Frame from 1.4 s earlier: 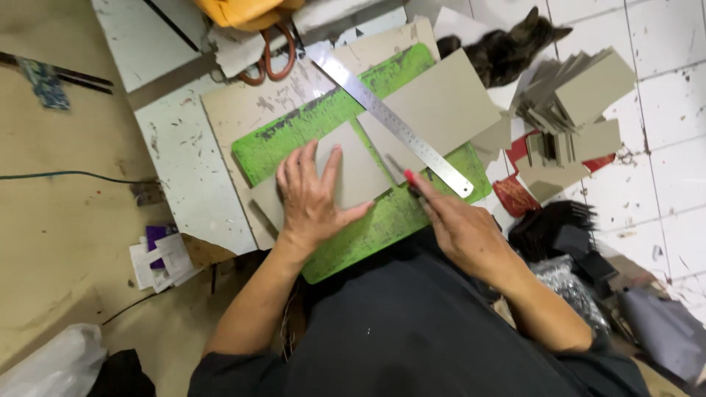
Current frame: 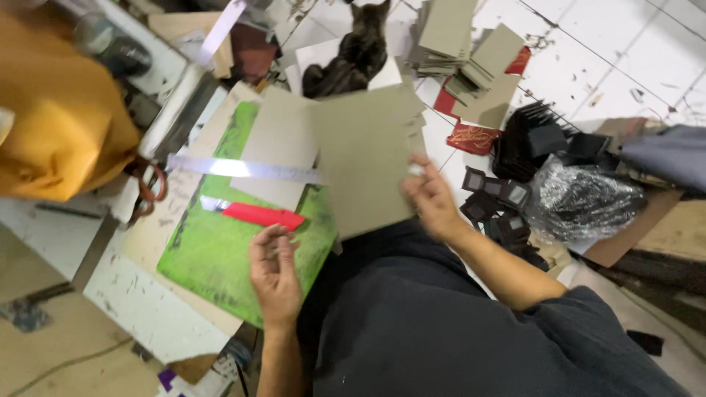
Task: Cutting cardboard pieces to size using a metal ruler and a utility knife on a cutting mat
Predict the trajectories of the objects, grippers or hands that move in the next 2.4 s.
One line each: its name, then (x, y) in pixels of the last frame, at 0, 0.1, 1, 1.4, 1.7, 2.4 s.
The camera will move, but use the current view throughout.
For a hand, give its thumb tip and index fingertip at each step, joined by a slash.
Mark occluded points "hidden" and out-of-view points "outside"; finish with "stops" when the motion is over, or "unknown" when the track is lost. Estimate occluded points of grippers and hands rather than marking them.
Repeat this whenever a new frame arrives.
grey rectangular cardboard piece: (367, 160) (431, 117) (496, 50) (371, 129) (364, 132) (363, 133)
left hand: (284, 239)/(278, 227) (272, 234)/(266, 226) (280, 224)/(261, 221) (411, 168)/(330, 134) (420, 177)/(332, 137) (404, 183)/(334, 139)
right hand: (411, 184)/(411, 161) (459, 151)/(468, 132) (517, 71)/(522, 61) (413, 153)/(408, 125) (406, 154)/(388, 131) (402, 157)/(383, 137)

